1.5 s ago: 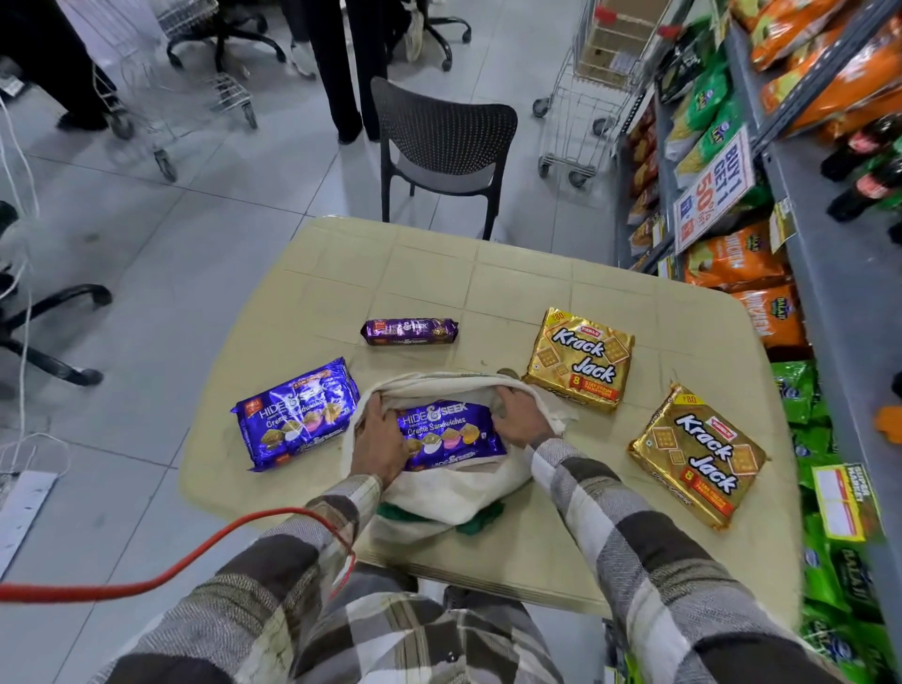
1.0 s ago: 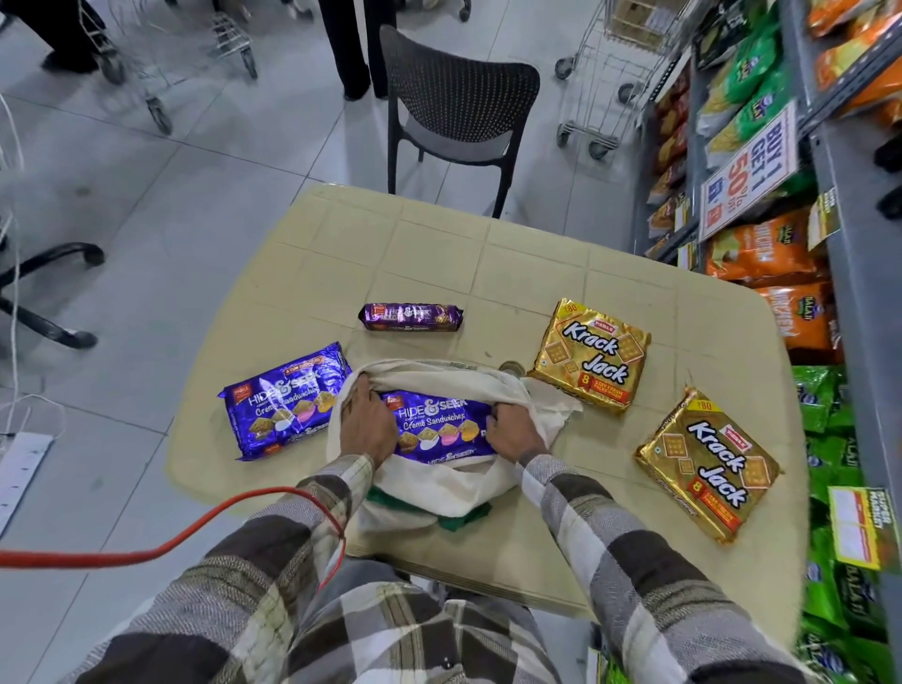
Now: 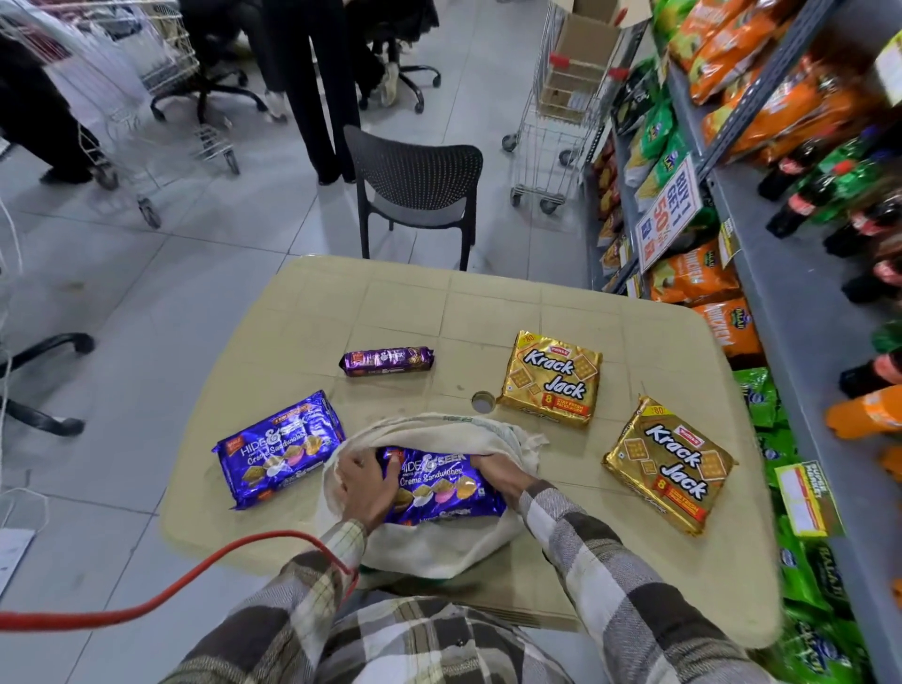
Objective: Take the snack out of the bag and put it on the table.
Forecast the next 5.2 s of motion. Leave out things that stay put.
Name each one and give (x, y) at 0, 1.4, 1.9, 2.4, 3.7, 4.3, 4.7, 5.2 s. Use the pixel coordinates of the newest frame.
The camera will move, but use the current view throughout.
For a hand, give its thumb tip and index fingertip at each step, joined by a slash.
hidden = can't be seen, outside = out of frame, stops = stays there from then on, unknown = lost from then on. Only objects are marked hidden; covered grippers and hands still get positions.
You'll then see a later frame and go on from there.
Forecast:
blue Hide & Seek creme sandwich pack: (438, 485) (452, 435) (467, 312) (464, 327) stops
slim purple Hide & Seek biscuit pack: hidden hidden hidden hidden hidden (371, 502) (387, 492) (415, 507)
cream cloth bag: (434, 508) (434, 508) (434, 508) (434, 508) (437, 502) (429, 502) (426, 491) (426, 491)
left hand: (398, 457)/(381, 462) (400, 392)/(396, 393) (437, 286)/(450, 277) (441, 303)/(451, 312) (398, 521)/(404, 519) (372, 522)/(353, 486) (377, 528)/(355, 483) (384, 531)/(375, 495)
right hand: (454, 454)/(461, 460) (492, 423)/(496, 399) (498, 317)/(506, 311) (491, 325)/(506, 317) (451, 516)/(444, 518) (391, 511)/(383, 487) (407, 487)/(390, 444) (440, 507)/(434, 481)

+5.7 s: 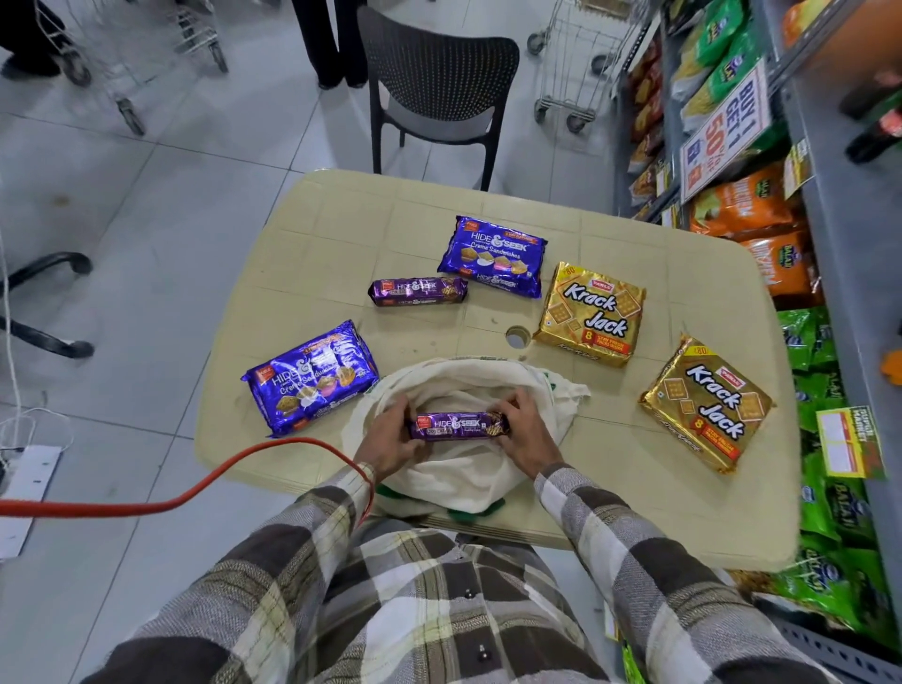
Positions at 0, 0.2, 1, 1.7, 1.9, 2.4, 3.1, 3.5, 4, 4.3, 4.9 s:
blue Hide & Seek creme sandwich pack: (310, 377) (310, 377) (310, 377) (310, 377) (310, 377) (310, 377) (310, 377) (317, 382) (308, 353) (362, 282) (500, 236)
slim purple Hide & Seek biscuit pack: (458, 424) (455, 424) (573, 364) (673, 474) (671, 479) (671, 476) (662, 464) stops
left hand: (422, 448)/(412, 421) (422, 442)/(418, 405) (528, 368)/(540, 337) (638, 456)/(652, 438) (636, 458)/(652, 441) (628, 447)/(638, 412) (325, 364)/(306, 352) (255, 401)/(269, 412) (244, 349)/(255, 355) (315, 259)/(325, 268) (474, 205)/(481, 210)
right hand: (494, 438)/(489, 412) (496, 436)/(489, 413) (599, 396)/(611, 367) (694, 511)/(704, 495) (692, 512)/(702, 498) (672, 504)/(696, 474) (478, 364)/(477, 343) (338, 367)/(361, 358) (337, 355)/(351, 371) (399, 283)/(416, 301) (526, 241)/(524, 260)

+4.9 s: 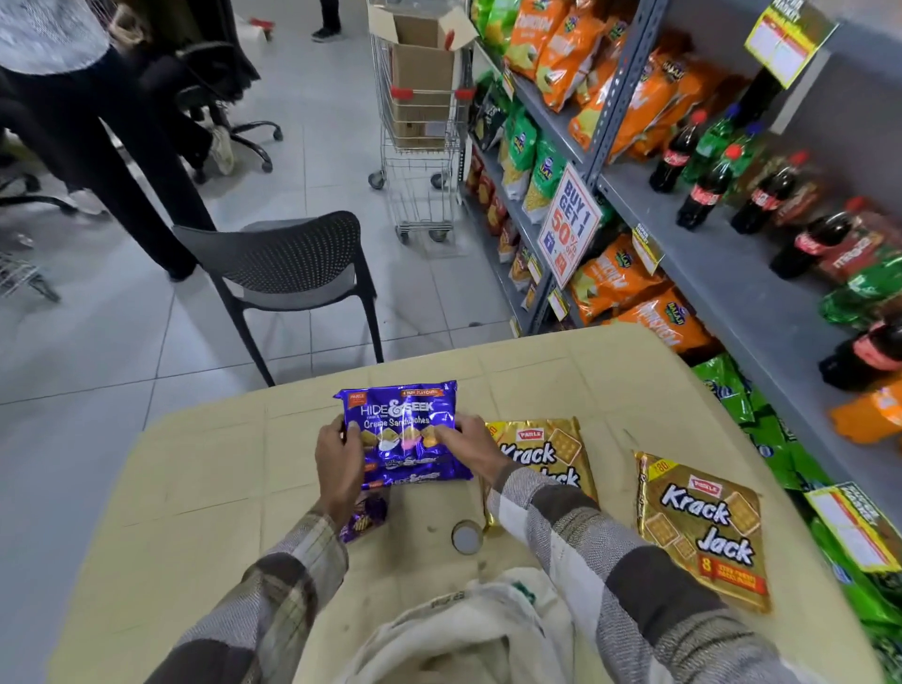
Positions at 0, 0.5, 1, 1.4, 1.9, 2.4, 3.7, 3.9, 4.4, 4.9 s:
slim purple Hide & Seek biscuit pack: (362, 518) (362, 518) (362, 518) (362, 518) (362, 518) (362, 518) (313, 545) (317, 560) (511, 553) (725, 643)
gold Krack Jack biscuit pack: (540, 460) (538, 468) (527, 469) (541, 467) (693, 500) (708, 523) stops
left hand: (353, 421)/(364, 420) (365, 446)/(347, 437) (484, 490)/(492, 488) (504, 484)/(516, 478) (662, 497)/(681, 487) (679, 524)/(690, 517) (265, 612)/(273, 561) (268, 632)/(280, 574) (465, 615)/(483, 581) outside/(718, 646)
right hand: (429, 433)/(436, 447) (466, 445)/(479, 422) (566, 479)/(586, 467) (587, 476)/(587, 466) (746, 519)/(728, 523) (748, 551)/(751, 545) (351, 574)/(366, 506) (356, 603)/(375, 539) (557, 623)/(592, 557) outside/(789, 648)

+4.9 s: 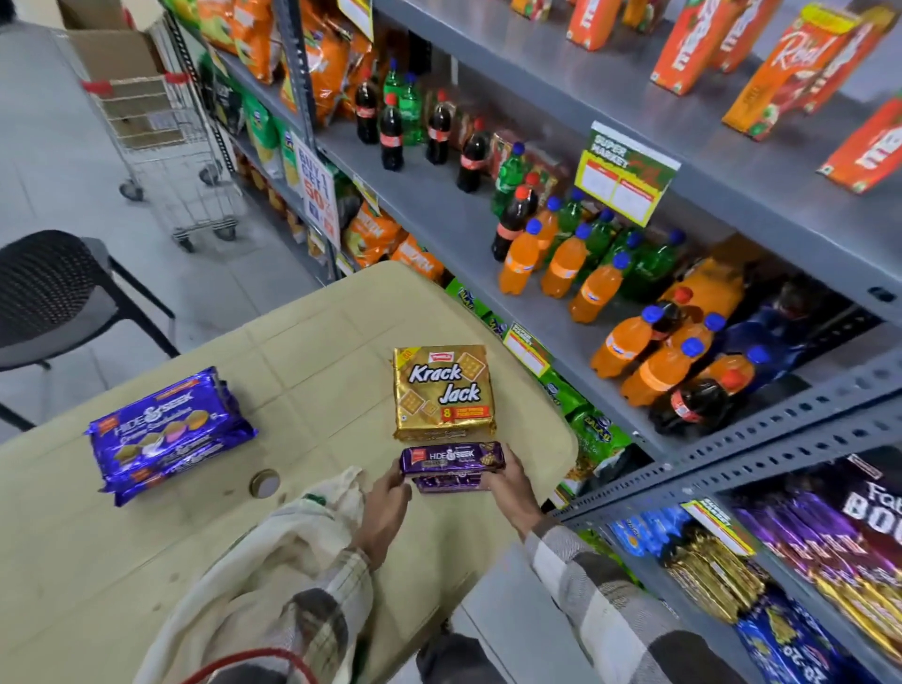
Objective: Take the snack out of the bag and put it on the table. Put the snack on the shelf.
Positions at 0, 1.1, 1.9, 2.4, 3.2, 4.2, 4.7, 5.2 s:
slim purple Hide & Seek biscuit pack: (451, 458) (474, 469) (482, 466) stops
gold Krack Jack biscuit pack: (443, 386) (443, 386) (443, 386) (447, 385) (417, 359) outside hidden hidden
gold Krack Jack biscuit pack: (444, 432) (444, 432) (444, 432) (447, 432) (417, 416) outside hidden hidden
left hand: (406, 498)/(425, 458) (443, 496)/(452, 469) (394, 444)/(384, 441) (402, 389)/(420, 398) (360, 372)/(387, 382) (857, 563)/outside unknown
right hand: (479, 483)/(490, 442) (502, 489)/(521, 453) (507, 422)/(516, 405) (493, 380)/(488, 382) (473, 353)/(466, 347) outside unknown

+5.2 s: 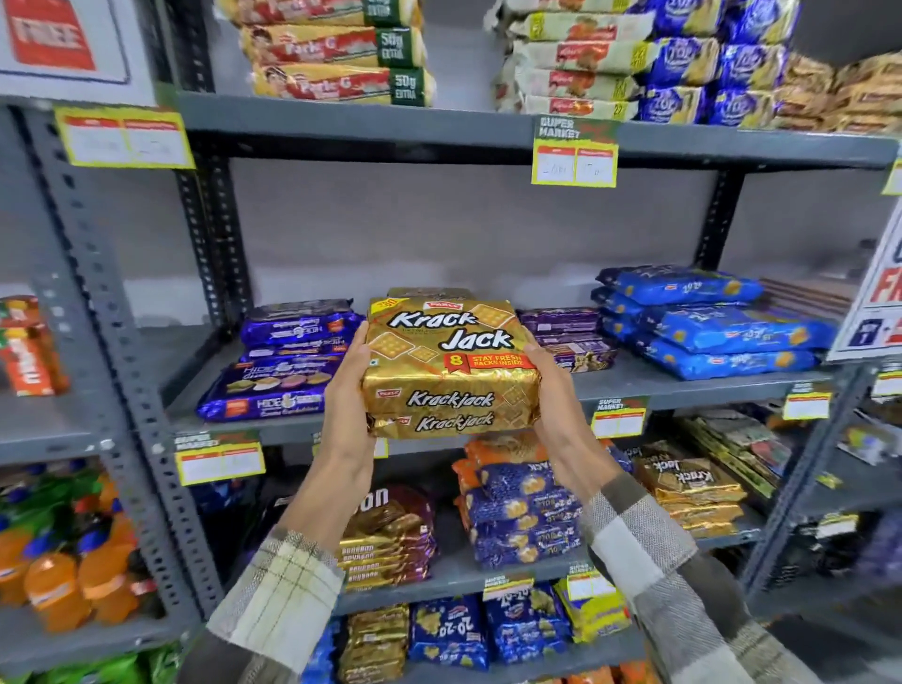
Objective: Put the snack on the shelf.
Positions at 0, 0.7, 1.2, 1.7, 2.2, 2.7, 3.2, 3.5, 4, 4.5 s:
gold Krack Jack biscuit pack: (450, 348) (452, 322) (450, 316) (451, 311) (450, 314) stops
gold Krack Jack biscuit pack: (452, 422) (457, 376) (455, 368) stops
left hand: (366, 341)/(375, 319) (387, 317)/(402, 304) (389, 314)/(403, 303) (379, 308)/(385, 298) (441, 337)/(408, 301) (421, 359)/(407, 305) (421, 333)/(384, 300) (342, 344)/(295, 304) outside unknown
right hand: (529, 347)/(508, 336) (519, 314)/(505, 308) (516, 306)/(496, 302) (519, 297)/(513, 287) (482, 303)/(481, 285) (490, 311)/(488, 295) (472, 309)/(478, 284) (376, 343)/(391, 294) outside outside

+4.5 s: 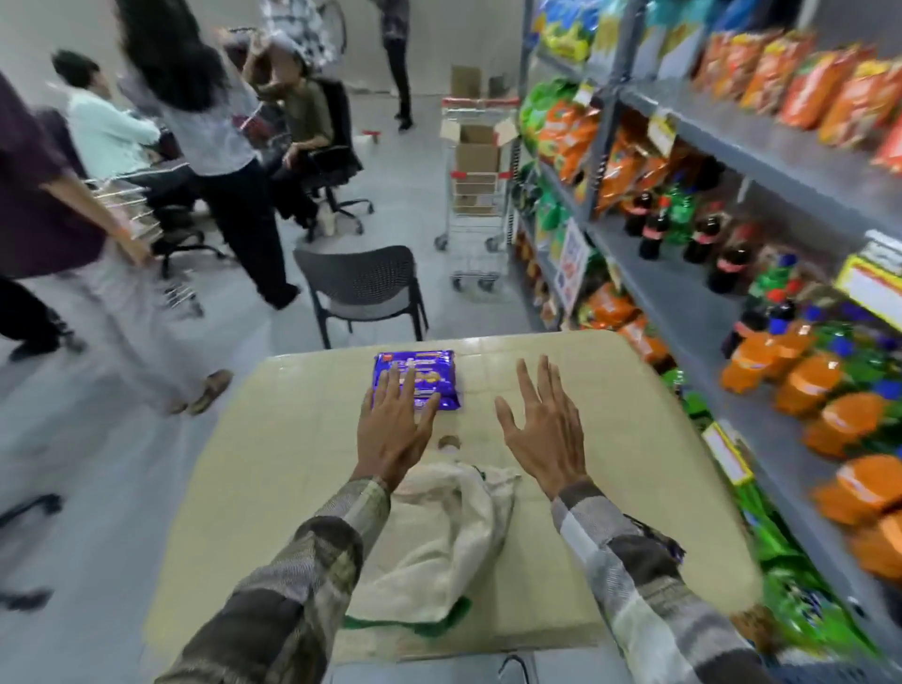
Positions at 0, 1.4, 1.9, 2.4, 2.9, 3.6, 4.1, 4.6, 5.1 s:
blue Hide & Seek creme sandwich pack: (423, 401) (412, 397) (453, 375) (586, 365) outside hidden hidden hidden hidden
blue Hide & Seek creme sandwich pack: (416, 375) (409, 367) (455, 340) (608, 314) outside hidden hidden hidden hidden
left hand: (431, 396)/(406, 370) (379, 375)/(390, 380) (419, 345)/(431, 353) (561, 297)/(569, 273) outside unknown
right hand: (497, 399)/(518, 359) (444, 375)/(436, 382) (493, 353)/(481, 360) (692, 358)/(731, 332) unknown

